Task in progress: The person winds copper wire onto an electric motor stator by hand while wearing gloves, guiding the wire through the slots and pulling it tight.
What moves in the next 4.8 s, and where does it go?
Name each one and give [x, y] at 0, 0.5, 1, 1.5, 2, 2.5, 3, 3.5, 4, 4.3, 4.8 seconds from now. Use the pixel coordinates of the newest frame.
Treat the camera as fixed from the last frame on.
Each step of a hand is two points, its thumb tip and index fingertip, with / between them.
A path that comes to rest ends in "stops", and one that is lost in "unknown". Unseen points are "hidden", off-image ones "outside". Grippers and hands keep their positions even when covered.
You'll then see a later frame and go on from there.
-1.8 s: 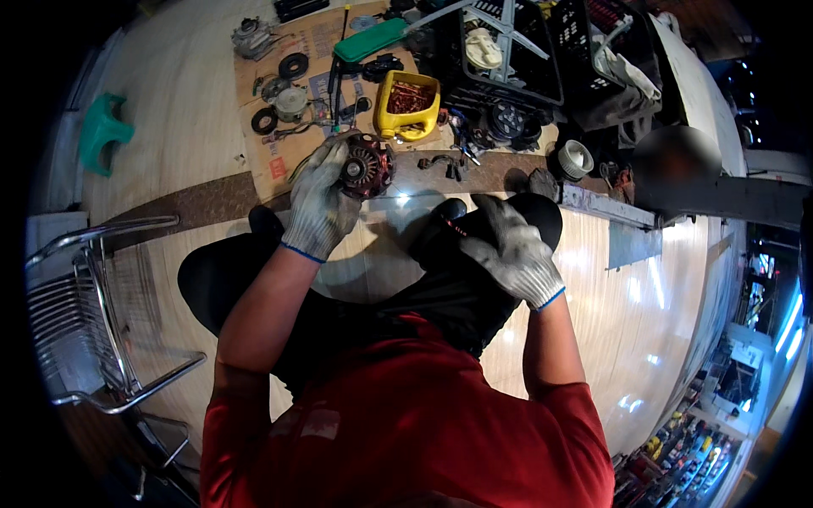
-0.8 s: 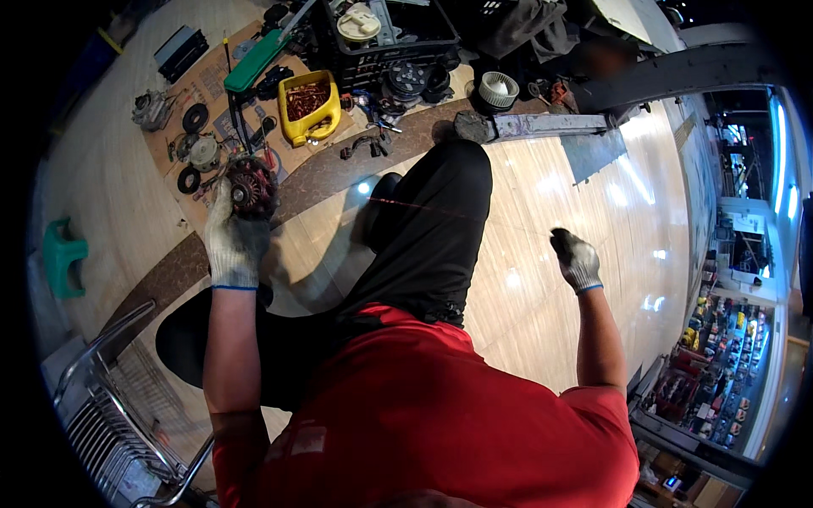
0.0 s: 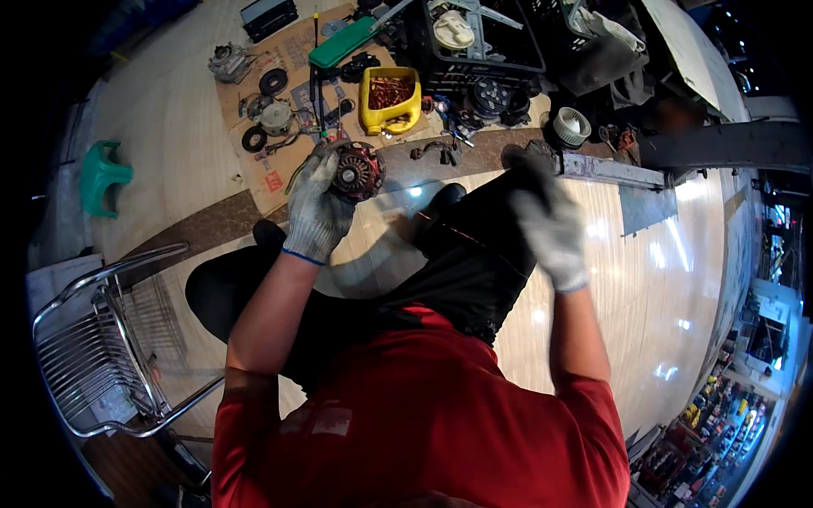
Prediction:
round motor stator with copper windings: [356, 173] [355, 181] [334, 165] [343, 172] [343, 169] [354, 171] [364, 191] [325, 158] [308, 155] [329, 168] [363, 180]
thin copper wire strand: [451, 230] [389, 187] [387, 213] [383, 210] [390, 204] [390, 204] [396, 182] [415, 214] [474, 227] [449, 237] [402, 210]
left hand: [330, 156]/[344, 141] [336, 166]/[343, 151] [303, 151]/[325, 138] [316, 155]/[333, 141] [318, 157]/[325, 139] [337, 155]/[342, 141] [341, 163]/[354, 149] [298, 143]/[315, 128] [287, 148]/[300, 136] [300, 164]/[321, 147] [336, 167]/[347, 146]
right hand: [518, 196]/[529, 158] [403, 196]/[409, 187] [413, 239]/[420, 233] [375, 209]/[403, 163] [404, 241]/[401, 238] [385, 233]/[407, 186] [411, 182]/[410, 180] [445, 253]/[447, 254] [611, 309]/[609, 305] [581, 353]/[587, 341] [410, 204]/[425, 166]

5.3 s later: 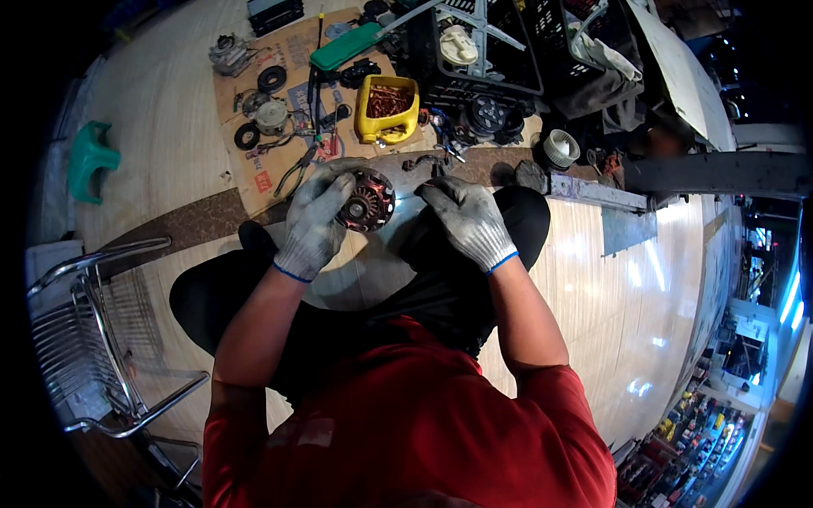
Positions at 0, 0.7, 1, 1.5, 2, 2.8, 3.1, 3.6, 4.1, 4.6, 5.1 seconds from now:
round motor stator with copper windings: [366, 201] [341, 170] [336, 169] [314, 155] [311, 165] [358, 185] [357, 188] [337, 173] [334, 168] [324, 158] [300, 158]
thin copper wire strand: [406, 196] [400, 219] [360, 196] [442, 228] [440, 272] [394, 222] [384, 208] [375, 221] [375, 199] [393, 206] [451, 258]
left hand: [345, 177]/[361, 163] [312, 153]/[331, 139] [313, 153]/[328, 140] [289, 141]/[305, 131] [294, 149]/[304, 139] [338, 169]/[347, 152] [338, 173]/[345, 158] [311, 158]/[331, 146] [308, 153]/[323, 142] [298, 143]/[314, 136] [285, 150]/[300, 139]
right hand: [428, 195]/[426, 193] [423, 237]/[450, 167] [378, 219]/[376, 199] [520, 294]/[520, 295] [569, 348]/[560, 359] [403, 218]/[421, 182] [386, 228]/[387, 218] [397, 242]/[395, 245] [378, 214]/[400, 156] [428, 255]/[424, 247] [572, 340]/[572, 337]

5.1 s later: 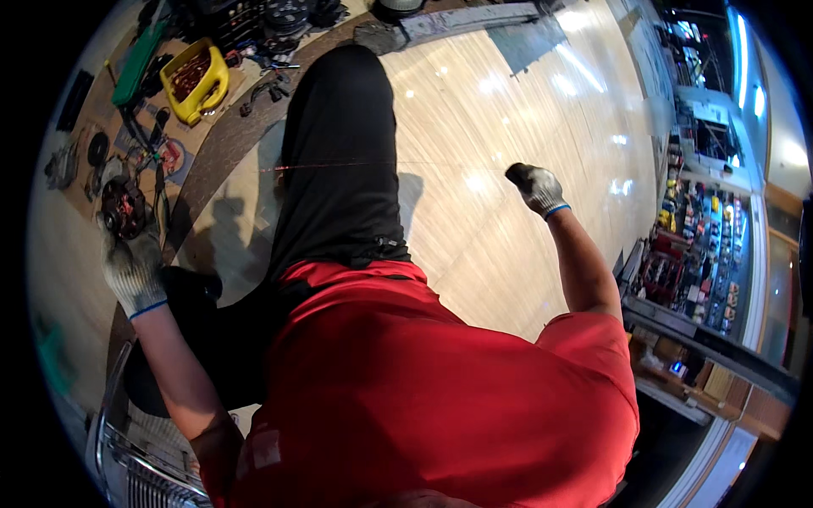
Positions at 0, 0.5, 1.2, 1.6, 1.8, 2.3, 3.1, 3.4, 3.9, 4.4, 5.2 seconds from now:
round motor stator with copper windings: [124, 208] [149, 201] [151, 190] [158, 196] [131, 197] [132, 195] [122, 208] [130, 205] [150, 190] [152, 203] [137, 206]
thin copper wire strand: [330, 165] [295, 225] [177, 199] [192, 155] [193, 188] [175, 191] [320, 139] [347, 175] [302, 180] [179, 195] [200, 195]
left hand: [108, 218]/[116, 194] [124, 217]/[135, 183] [128, 198]/[128, 177] [132, 194]/[136, 177] [104, 211]/[115, 181] [108, 206]/[114, 180] [106, 223]/[113, 199] [111, 213]/[119, 185] [127, 198]/[133, 171] [131, 207]/[132, 187] [113, 218]/[118, 191]
right hand: [511, 177]/[510, 172] [516, 248]/[518, 236] [182, 227]/[183, 203] [200, 143]/[208, 137] [218, 191]/[223, 185] [180, 197]/[173, 128] [500, 144]/[502, 141] [555, 207]/[556, 205] [447, 93]/[458, 67] [179, 198]/[185, 187] [226, 202]/[212, 125]

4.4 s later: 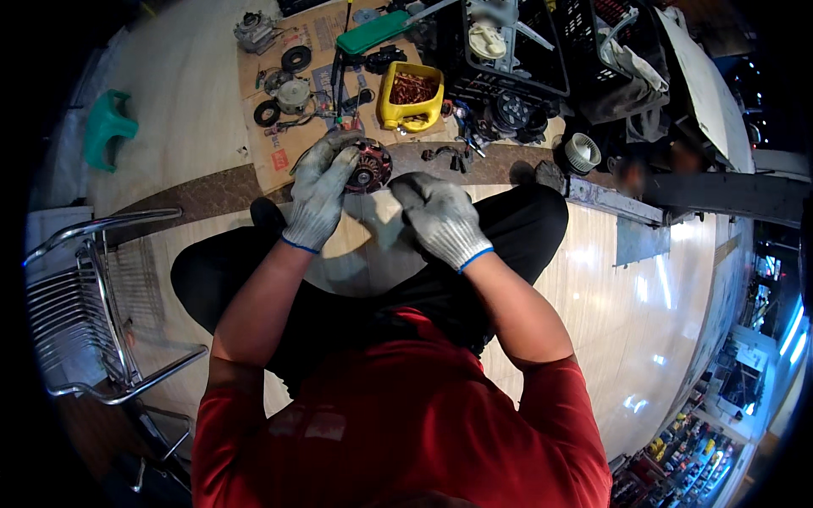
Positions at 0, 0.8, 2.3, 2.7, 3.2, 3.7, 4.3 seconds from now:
round motor stator with copper windings: [366, 166] [351, 154] [351, 149] [379, 146] [370, 169] [367, 148] [384, 156]
thin copper wire strand: [395, 187] [409, 203] [481, 270] [473, 270] [418, 169] [428, 205] [518, 219]
left hand: [350, 151]/[358, 137] [329, 138]/[343, 125] [333, 133]/[337, 121] [364, 127]/[370, 118] [368, 150]/[374, 142] [343, 132]/[351, 116] [364, 137]/[372, 122]
right hand: [399, 191]/[400, 185] [426, 228]/[455, 168] [560, 368]/[561, 360] [599, 245]/[612, 225] [433, 179]/[429, 187] [437, 250]/[432, 256] [589, 292]/[590, 272]

